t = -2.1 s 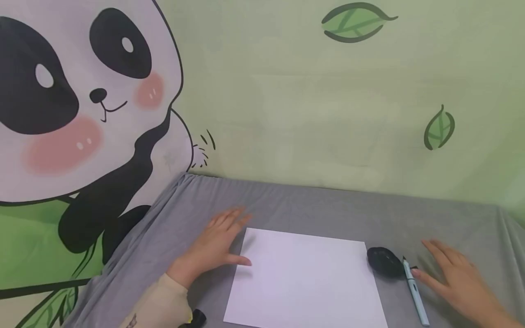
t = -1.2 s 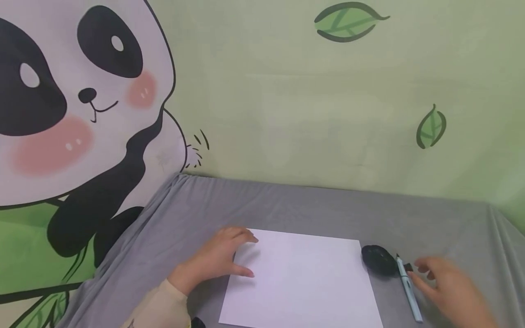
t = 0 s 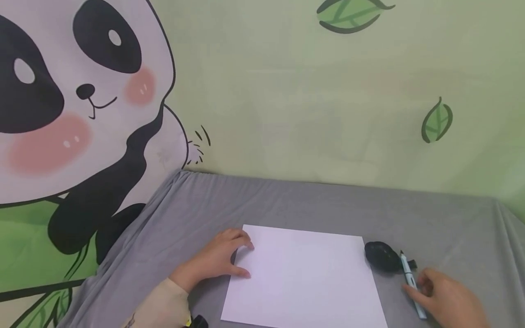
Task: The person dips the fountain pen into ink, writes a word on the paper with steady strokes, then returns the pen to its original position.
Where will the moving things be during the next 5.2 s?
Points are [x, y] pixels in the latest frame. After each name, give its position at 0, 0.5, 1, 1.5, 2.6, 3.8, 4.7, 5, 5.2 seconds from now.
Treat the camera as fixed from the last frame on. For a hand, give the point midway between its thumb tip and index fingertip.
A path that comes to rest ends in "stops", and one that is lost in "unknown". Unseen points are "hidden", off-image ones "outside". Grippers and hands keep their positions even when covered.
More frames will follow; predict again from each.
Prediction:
light blue fountain pen: [413, 285] [414, 284] [417, 281] [423, 267] [438, 247] [430, 232] [412, 242] stops
right hand: [395, 278] [396, 280] [401, 276] [408, 266] [420, 241] [413, 220] [391, 237] stops

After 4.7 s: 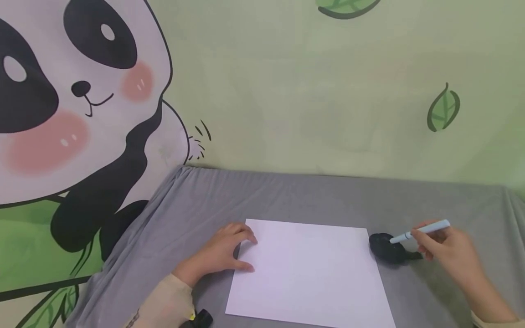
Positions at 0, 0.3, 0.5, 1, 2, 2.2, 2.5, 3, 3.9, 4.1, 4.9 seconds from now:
light blue fountain pen: [419, 232] [419, 233] [416, 235] [416, 239] stops
right hand: [397, 227] [396, 227] [393, 227] [391, 232] [388, 233] stops

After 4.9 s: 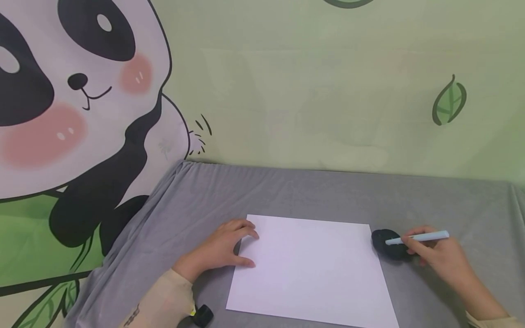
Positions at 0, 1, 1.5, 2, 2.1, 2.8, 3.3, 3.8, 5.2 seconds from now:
light blue fountain pen: [416, 238] [420, 235] [424, 230] [426, 225] [425, 224] [403, 219] [379, 220] [364, 223] [330, 237]
right hand: [390, 233] [391, 231] [393, 226] [392, 220] [392, 218] [370, 212] [350, 212] [334, 217] [305, 230]

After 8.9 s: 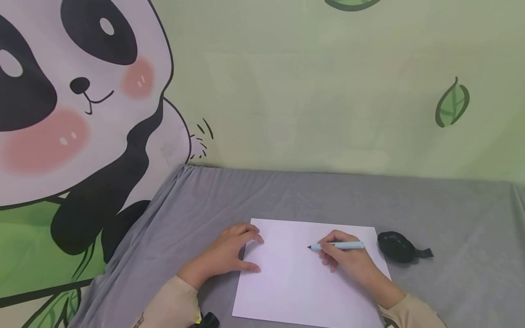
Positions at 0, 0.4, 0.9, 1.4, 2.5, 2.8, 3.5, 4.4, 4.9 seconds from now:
light blue fountain pen: [336, 246] [336, 246] [335, 244] [335, 245] [339, 244] [339, 244] [344, 244] [347, 244] [349, 243]
right hand: [312, 239] [312, 239] [311, 239] [311, 239] [315, 238] [316, 239] [319, 239] [323, 238] [324, 238]

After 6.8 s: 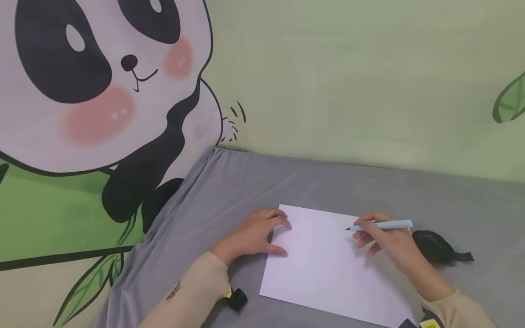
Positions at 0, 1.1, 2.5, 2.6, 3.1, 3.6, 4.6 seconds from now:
light blue fountain pen: [379, 226] [370, 236] [363, 238] [363, 238] [364, 239] [365, 239] [369, 240]
right hand: [346, 217] [340, 227] [335, 230] [335, 230] [336, 231] [337, 232] [341, 233]

